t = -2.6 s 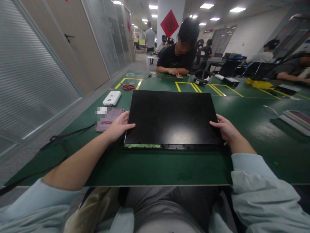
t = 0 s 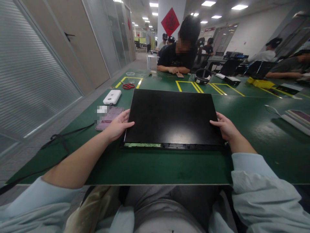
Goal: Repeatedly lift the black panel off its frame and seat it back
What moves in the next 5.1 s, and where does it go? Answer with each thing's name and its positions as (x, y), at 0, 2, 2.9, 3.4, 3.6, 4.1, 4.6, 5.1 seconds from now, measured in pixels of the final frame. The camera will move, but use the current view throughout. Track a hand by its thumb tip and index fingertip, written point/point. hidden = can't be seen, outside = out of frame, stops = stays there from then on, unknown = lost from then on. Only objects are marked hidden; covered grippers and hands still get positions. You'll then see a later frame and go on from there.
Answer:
black flat panel: (173, 117) (172, 122) stops
left hand: (136, 124)/(136, 110) (135, 126)/(136, 116) (138, 125)/(137, 118) (136, 125)/(136, 118) (137, 125)/(137, 119) (134, 124)/(135, 117) (130, 123)/(136, 115) (130, 119)/(132, 111)
right hand: (208, 122)/(210, 113) (206, 123)/(206, 118) (205, 124)/(206, 120) (205, 124)/(206, 120) (205, 124)/(205, 120) (209, 122)/(206, 117) (209, 123)/(206, 120) (209, 123)/(206, 120)

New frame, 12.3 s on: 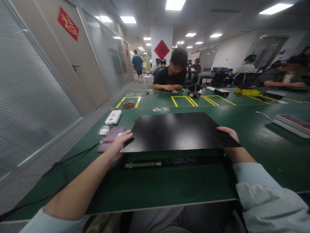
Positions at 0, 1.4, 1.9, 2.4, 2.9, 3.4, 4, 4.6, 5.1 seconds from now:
black flat panel: (174, 131) (166, 134) (167, 134) (168, 134) stops
left hand: (134, 134)/(137, 130) (127, 137)/(127, 130) (130, 137)/(130, 130) (134, 137)/(134, 131) (136, 136)/(137, 131) (135, 136)/(134, 128) (136, 137)/(134, 129) stops
right hand: (215, 130)/(215, 126) (212, 130)/(211, 124) (211, 130)/(210, 126) (213, 130)/(211, 126) (213, 130)/(211, 128) (211, 131)/(210, 129) (211, 131)/(209, 130) stops

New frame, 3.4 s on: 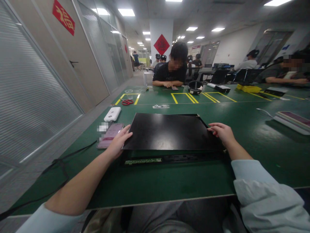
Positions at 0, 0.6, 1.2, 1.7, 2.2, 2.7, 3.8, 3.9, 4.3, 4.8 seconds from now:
left hand: (134, 133)/(133, 126) (135, 134)/(133, 126) (136, 134)/(134, 125) (137, 135)/(134, 125) (135, 133)/(134, 126) (135, 133)/(135, 126) (135, 138)/(134, 132) stops

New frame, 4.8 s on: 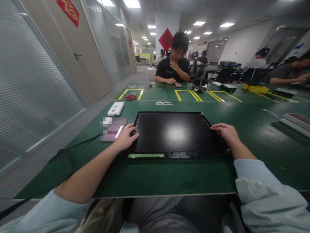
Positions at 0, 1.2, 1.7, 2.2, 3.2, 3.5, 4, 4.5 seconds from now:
left hand: (139, 134)/(138, 130) (144, 140)/(142, 129) (144, 150)/(149, 142) (142, 151)/(149, 144) (143, 150)/(149, 145) (143, 140)/(146, 132) (134, 134)/(139, 125) (133, 130)/(137, 121)
right hand: (212, 128)/(212, 128) (206, 132)/(203, 126) (205, 134)/(202, 129) (205, 134)/(202, 129) (205, 134)/(202, 129) (207, 132)/(204, 128) (212, 130)/(210, 128) (211, 130)/(209, 129)

